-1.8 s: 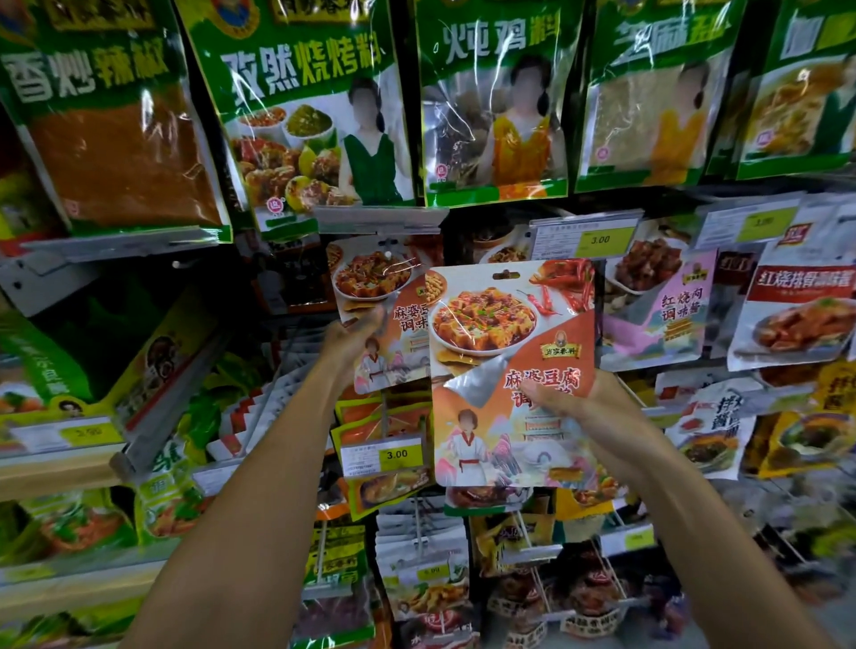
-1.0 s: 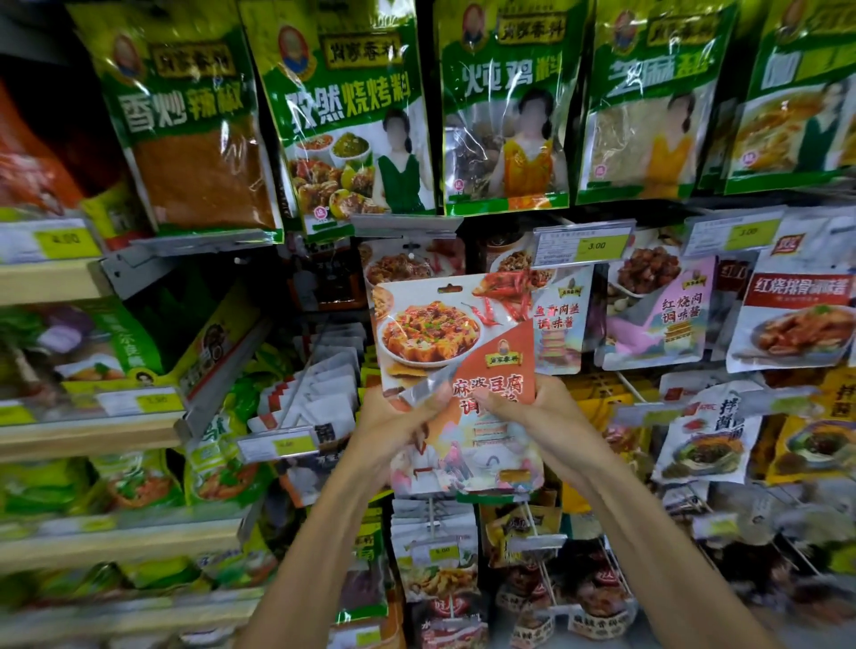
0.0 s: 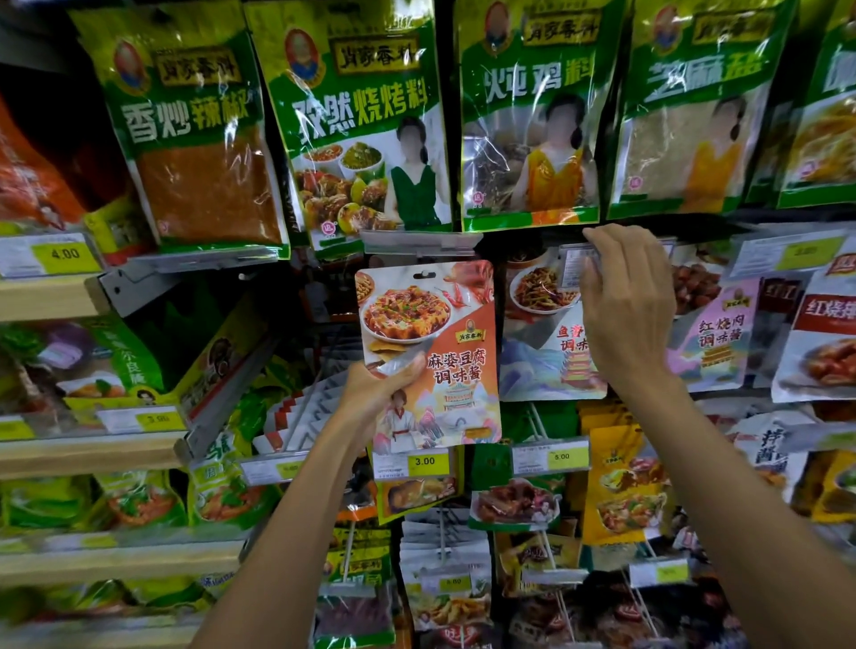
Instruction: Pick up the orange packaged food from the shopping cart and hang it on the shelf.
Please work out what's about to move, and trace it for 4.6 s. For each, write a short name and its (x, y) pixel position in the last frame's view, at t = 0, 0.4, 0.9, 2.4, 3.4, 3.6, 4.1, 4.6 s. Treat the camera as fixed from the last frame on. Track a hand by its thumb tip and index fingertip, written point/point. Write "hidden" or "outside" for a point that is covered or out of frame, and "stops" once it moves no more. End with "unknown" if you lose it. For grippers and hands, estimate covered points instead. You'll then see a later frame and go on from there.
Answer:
orange mapo tofu sauce packet: (431, 355) (424, 344) (429, 329) hidden hidden hidden hidden hidden
left hand: (432, 361)/(423, 370) (428, 345)/(417, 363) (416, 348)/(404, 357) outside outside outside outside outside
right hand: (597, 249)/(604, 228) (587, 258)/(605, 227) (599, 273)/(618, 236) outside outside outside outside outside

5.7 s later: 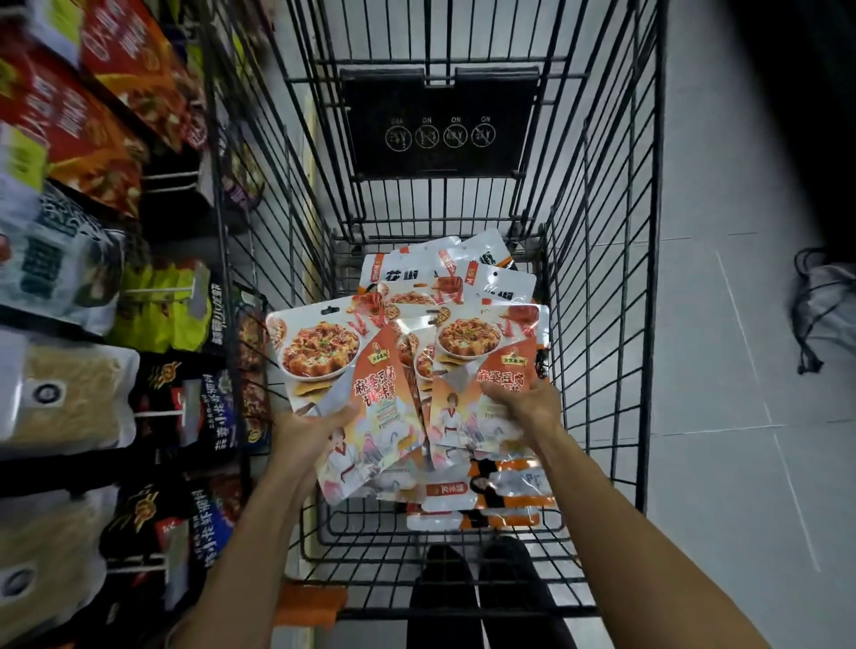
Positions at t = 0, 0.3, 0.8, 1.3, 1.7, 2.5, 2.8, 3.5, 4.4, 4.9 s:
orange mapo tofu sauce packet: (348, 395) (323, 406) outside hidden hidden hidden hidden hidden hidden hidden
orange mapo tofu sauce packet: (484, 381) (481, 385) (445, 370) hidden hidden hidden hidden hidden hidden hidden
left hand: (362, 407)/(347, 400) (343, 413)/(327, 403) (183, 624)/(137, 601) unknown
right hand: (482, 387)/(502, 382) (482, 401)/(502, 394) (468, 413)/(458, 397) unknown

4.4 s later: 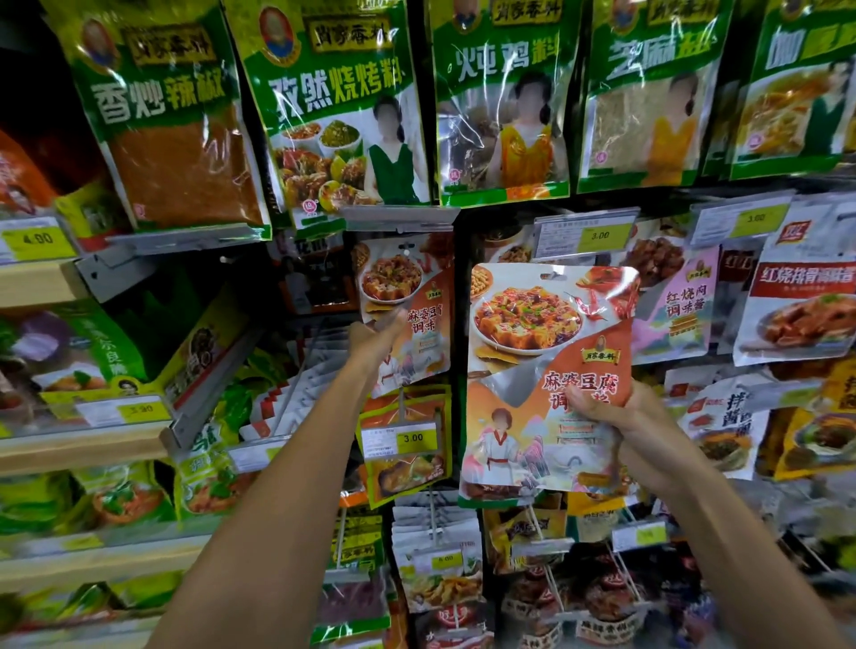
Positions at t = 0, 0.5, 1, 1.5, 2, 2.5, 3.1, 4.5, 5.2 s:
orange mapo tofu sauce packet: (405, 314) (411, 239) (411, 239) (411, 239) (411, 239) hidden hidden hidden hidden
orange mapo tofu sauce packet: (546, 379) (501, 383) (435, 367) (414, 335) (413, 334) (403, 315) (402, 311) hidden hidden
left hand: (405, 311)/(396, 322) (351, 358)/(364, 357) (426, 364)/(402, 390) (408, 335)/(390, 359) (406, 333)/(396, 345) (398, 318)/(388, 337) (362, 345)/(355, 355) outside outside
right hand: (568, 393)/(558, 381) (518, 398)/(508, 382) (485, 355)/(486, 354) (576, 219)/(582, 205) (577, 223)/(587, 199) (563, 230)/(584, 198) (581, 310)/(593, 277) outside outside

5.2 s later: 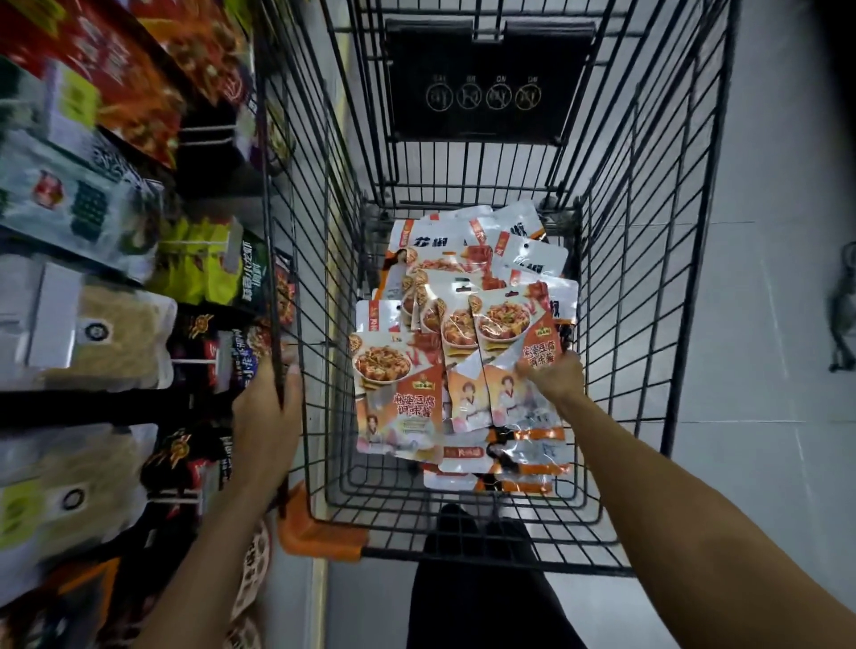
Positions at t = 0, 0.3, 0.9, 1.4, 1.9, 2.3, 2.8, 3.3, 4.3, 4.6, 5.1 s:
orange mapo tofu sauce packet: (519, 353) (497, 363) (457, 384) (254, 389) (188, 375) (190, 377) (185, 402) (35, 526) hidden hidden hidden
orange mapo tofu sauce packet: (399, 391) (399, 391) (399, 391) (399, 391) (398, 390) (394, 396) (398, 389) (432, 358) hidden hidden hidden
left hand: (292, 365)/(293, 365) (291, 366)/(296, 372) (301, 370)/(271, 339) (249, 416)/(249, 403) (185, 395)/(177, 391) (193, 397)/(180, 397) (189, 421)/(184, 402) (72, 521)/(52, 562) unknown
right hand: (514, 367)/(542, 365) (522, 370)/(537, 371) (488, 397)/(489, 392) (398, 371)/(390, 369) (417, 412)/(431, 413) (396, 413)/(410, 405) (399, 399)/(401, 400) (431, 388)/(438, 361) unknown

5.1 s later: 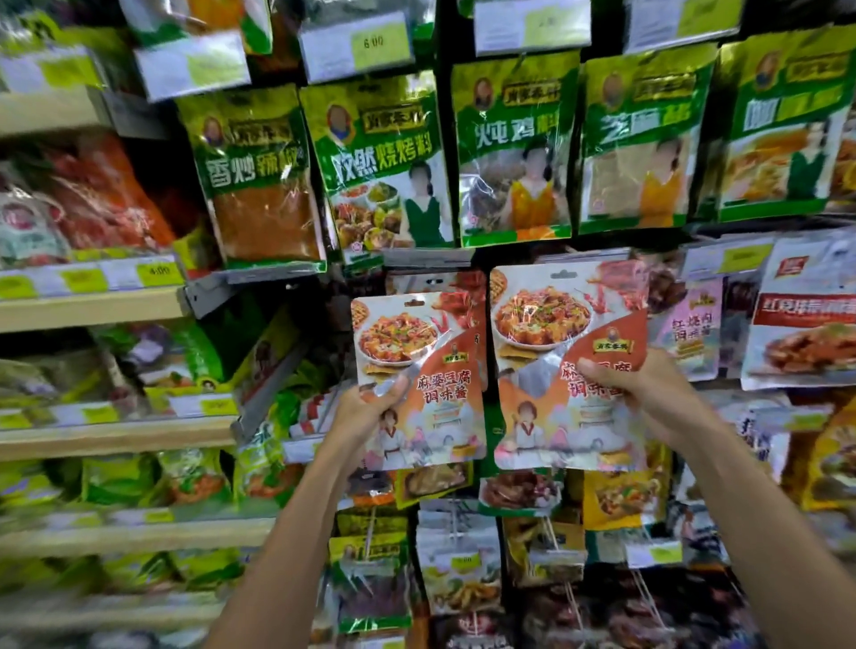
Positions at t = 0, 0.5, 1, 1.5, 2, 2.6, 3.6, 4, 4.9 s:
orange mapo tofu sauce packet: (419, 379) (432, 353) (428, 344) (431, 332) (432, 327) (435, 277) (435, 277) (435, 277) hidden
orange mapo tofu sauce packet: (568, 365) (551, 348) (549, 361) (539, 369) (535, 377) (462, 372) (440, 352) (443, 361) (439, 345)
left hand: (410, 377)/(390, 418) (429, 355)/(419, 379) (430, 342)/(417, 371) (429, 328)/(406, 356) (424, 337)/(406, 350) (460, 373)/(439, 405) (437, 345)/(424, 368) (438, 360)/(428, 382) (433, 339)/(418, 360)
right hand: (576, 367)/(579, 353) (561, 350)/(557, 341) (560, 362)/(557, 349) (546, 370)/(547, 358) (544, 378)/(544, 367) (520, 350)/(522, 351) (565, 267)/(578, 244) stops

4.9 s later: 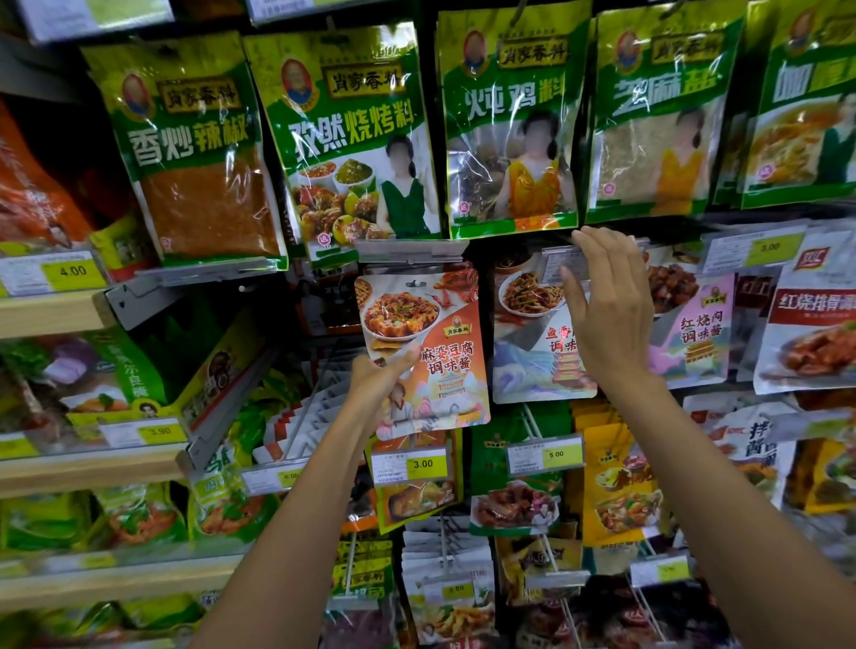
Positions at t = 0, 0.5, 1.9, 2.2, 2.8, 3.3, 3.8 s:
left hand: (417, 346)/(401, 369) (412, 341)/(400, 360) outside outside outside outside outside
right hand: (569, 262)/(586, 234) (575, 275)/(593, 240) outside outside outside outside outside

